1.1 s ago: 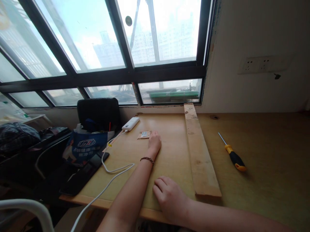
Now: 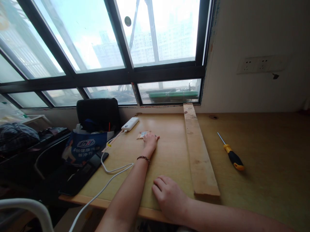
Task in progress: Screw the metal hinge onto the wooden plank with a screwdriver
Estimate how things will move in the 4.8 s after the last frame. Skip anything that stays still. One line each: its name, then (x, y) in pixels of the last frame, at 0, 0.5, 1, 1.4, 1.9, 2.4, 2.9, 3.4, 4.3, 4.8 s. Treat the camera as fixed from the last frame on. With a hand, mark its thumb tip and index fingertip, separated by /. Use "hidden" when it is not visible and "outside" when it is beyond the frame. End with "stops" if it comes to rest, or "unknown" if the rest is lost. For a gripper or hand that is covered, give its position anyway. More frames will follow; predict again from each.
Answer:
small bunch of screws: hidden hidden (155, 134) (183, 139) (187, 140) (198, 136) hidden hidden hidden hidden
small bunch of screws: (155, 141) (155, 141) (155, 141) (155, 141) (155, 141) (155, 141) (155, 141) (163, 142) (164, 136) (194, 142)
left hand: (158, 136)/(152, 136) (158, 136)/(155, 138) (157, 133)/(156, 135) (180, 135)/(181, 137) (188, 141)/(188, 140) (191, 143)/(190, 140) (154, 135)/(154, 135) (157, 139)/(154, 139) (159, 135)/(158, 136) (185, 140)/(183, 140)
right hand: (157, 199)/(154, 193) (157, 199)/(154, 193) (157, 198)/(153, 193) (185, 142)/(181, 142) (189, 140)/(186, 138) (200, 134)/(198, 133) (216, 141)/(217, 141) (217, 143)/(220, 142) (219, 142)/(220, 142) (207, 133)/(206, 134)

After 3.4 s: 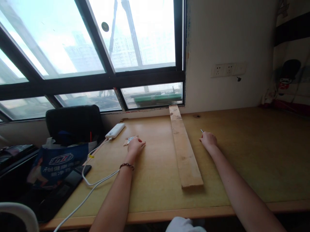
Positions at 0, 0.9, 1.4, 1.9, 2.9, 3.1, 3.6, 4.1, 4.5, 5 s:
small bunch of screws: (144, 143) (145, 136) (170, 138) (174, 139) (176, 141) (176, 141) (176, 143) (196, 135) (199, 139) hidden
left hand: (145, 143)/(142, 143) (146, 138)/(146, 140) (171, 140)/(170, 140) (175, 141)/(174, 141) (177, 143)/(178, 144) (178, 143)/(178, 144) (178, 144)/(179, 145) (176, 143)/(176, 145) (173, 145)/(174, 146) (174, 146)/(174, 147)
right hand: (200, 139)/(203, 138) (202, 138)/(203, 138) (190, 131)/(190, 132) (177, 141)/(177, 141) (178, 139)/(177, 140) (177, 140)/(177, 140) (177, 141)/(176, 140) (195, 131)/(195, 132) (199, 139)/(198, 139) (200, 139)/(200, 139)

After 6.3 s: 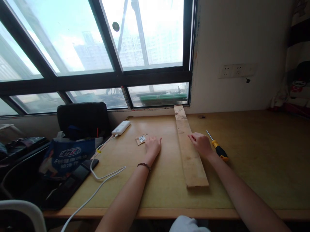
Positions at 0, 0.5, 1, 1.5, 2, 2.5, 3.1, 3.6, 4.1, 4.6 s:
metal hinge: (142, 139) (158, 140) (173, 139) (185, 136) (185, 136) (188, 135) (185, 137) (184, 138) (183, 141) (175, 132)
small wooden piece: (141, 140) (156, 140) (171, 140) (178, 134) (172, 135) (172, 135) (173, 136) (175, 137) (175, 137) (168, 133)
left hand: (160, 139)/(155, 139) (162, 143)/(154, 134) (176, 144)/(169, 133) (180, 142)/(169, 129) (175, 139)/(177, 138) (175, 139)/(177, 138) (179, 141)/(179, 139) (182, 144)/(182, 141) (182, 145)/(182, 141) (175, 136)/(173, 136)
right hand: (190, 136)/(193, 141) (191, 136)/(193, 141) (182, 139)/(182, 140) (182, 138)/(183, 134) (184, 137)/(185, 136) (185, 137)/(188, 134) (182, 139)/(184, 135) (181, 140)/(184, 136) (182, 138)/(182, 138) (185, 137)/(185, 135)

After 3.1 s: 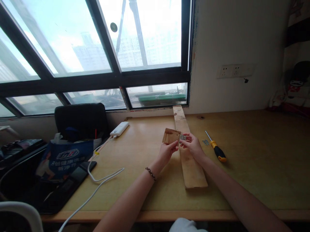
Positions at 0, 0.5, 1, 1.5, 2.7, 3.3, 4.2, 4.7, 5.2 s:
metal hinge: (183, 138) (182, 139) (181, 142) (173, 134) (176, 131) stops
left hand: (178, 142)/(178, 140) (181, 144)/(181, 141) (181, 145)/(180, 142) (174, 137)/(171, 137) (176, 134)/(174, 134) (176, 133)/(175, 133) (176, 133)/(175, 133) (177, 133)/(175, 132) (177, 133)/(174, 131)
right hand: (180, 140)/(183, 136) (180, 141)/(182, 136) (181, 138)/(181, 139) (183, 137)/(184, 136) (206, 137)/(204, 137) (203, 141)/(203, 140) (177, 126)/(176, 125) (176, 128)/(173, 127) (175, 128)/(175, 129)

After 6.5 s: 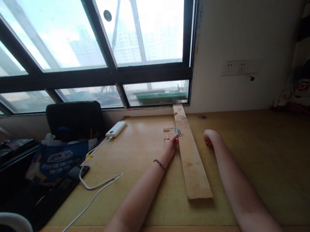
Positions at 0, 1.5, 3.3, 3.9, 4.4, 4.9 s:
yellow and black screwdriver: (220, 152) (220, 152) (220, 152) (221, 151) (223, 145) (204, 155)
left hand: (178, 135)/(176, 135) (177, 135)/(175, 135) (169, 136)/(171, 140) (167, 132)/(170, 139) (168, 133)/(171, 137) (181, 141)/(178, 140)
right hand: (208, 144)/(205, 142) (179, 130)/(179, 130) (179, 130)/(180, 127) (212, 142)/(218, 138) (218, 143)/(220, 141) (200, 148)/(198, 146)

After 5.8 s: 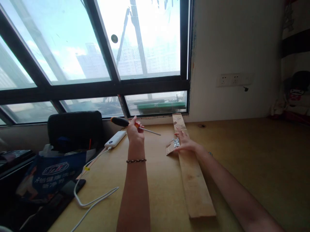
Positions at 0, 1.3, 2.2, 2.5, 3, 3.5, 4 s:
yellow and black screwdriver: (131, 125) (160, 138) (148, 123) (157, 123) (160, 123) (161, 123) (162, 124)
left hand: (135, 115)/(135, 122) (167, 141)/(165, 141) (147, 116)/(152, 121) (159, 118)/(162, 123) (162, 118)/(165, 123) (166, 119)/(166, 123) (171, 122)/(168, 125)
right hand: (176, 150)/(176, 127) (176, 150)/(174, 132) (176, 149)/(177, 135) stops

